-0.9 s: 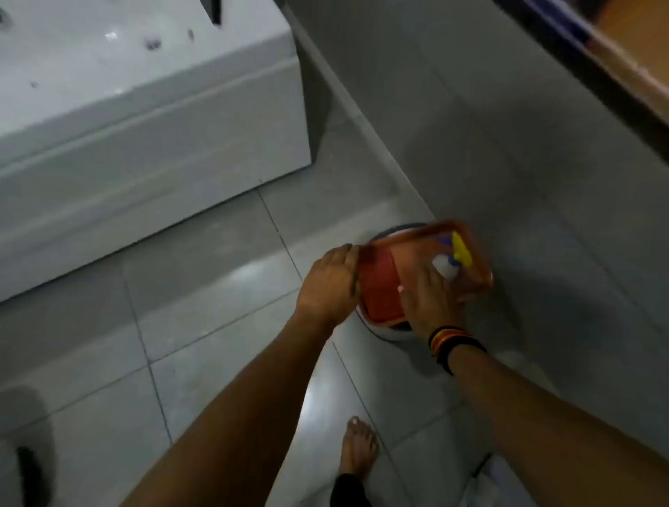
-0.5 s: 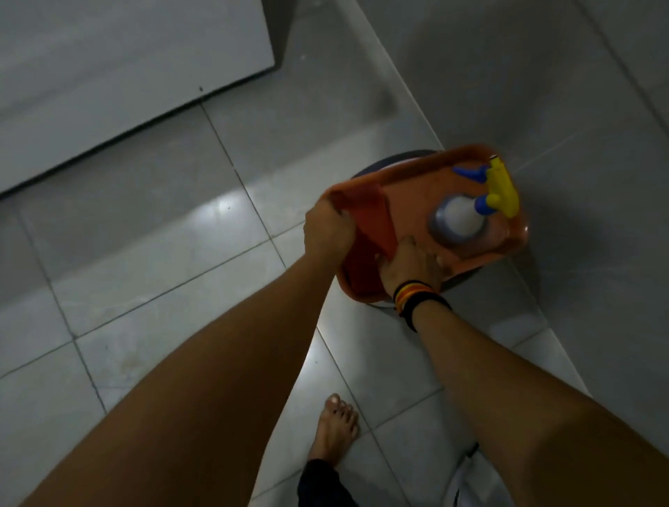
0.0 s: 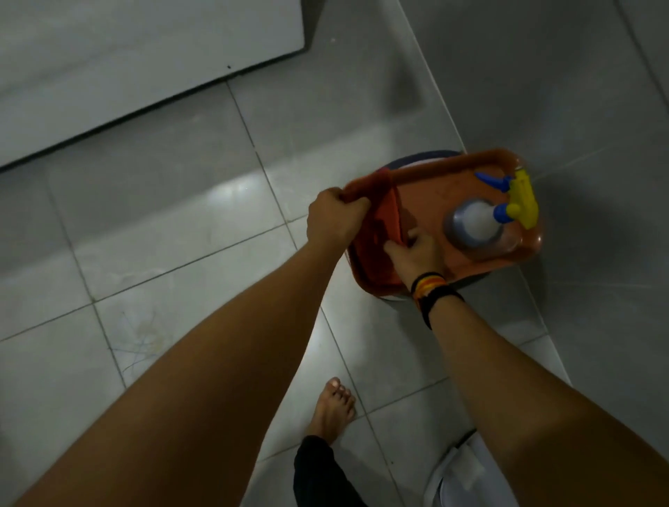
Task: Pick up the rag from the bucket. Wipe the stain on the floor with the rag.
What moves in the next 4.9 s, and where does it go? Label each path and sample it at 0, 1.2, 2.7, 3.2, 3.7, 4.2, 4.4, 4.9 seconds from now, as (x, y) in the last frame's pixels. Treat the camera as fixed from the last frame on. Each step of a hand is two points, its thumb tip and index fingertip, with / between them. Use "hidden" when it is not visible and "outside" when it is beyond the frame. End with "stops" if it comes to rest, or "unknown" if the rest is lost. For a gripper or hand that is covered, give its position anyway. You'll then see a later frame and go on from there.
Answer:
red rag: (376, 228) (195, 394) (154, 347) (154, 328) (158, 326) (147, 344) (102, 321) (169, 396)
left hand: (363, 204)/(358, 208) (179, 431)/(181, 423) (116, 389)/(92, 381) (115, 390)/(93, 381) (118, 388)/(97, 379) stops
right hand: (385, 244)/(397, 242) (197, 376)/(215, 347) (152, 349)/(155, 324) (153, 328)/(156, 304) (158, 324)/(158, 301) (148, 344)/(141, 322) (94, 323)/(92, 299) (165, 404)/(165, 378)

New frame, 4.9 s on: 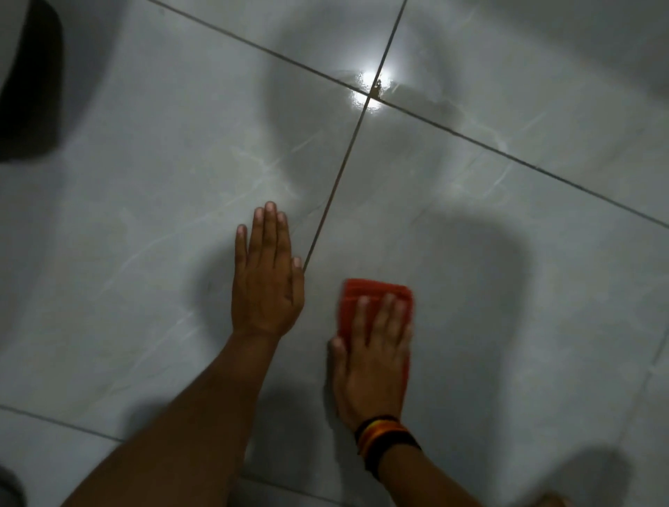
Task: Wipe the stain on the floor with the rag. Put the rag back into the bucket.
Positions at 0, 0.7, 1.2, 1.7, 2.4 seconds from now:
red rag: (374, 340) (386, 357) (479, 399) hidden outside
left hand: (292, 256)/(274, 212) (371, 378)/(326, 367) (440, 418)/(411, 401) unknown
right hand: (340, 338)/(368, 299) (421, 325)/(447, 290) (545, 410)/(534, 412) unknown

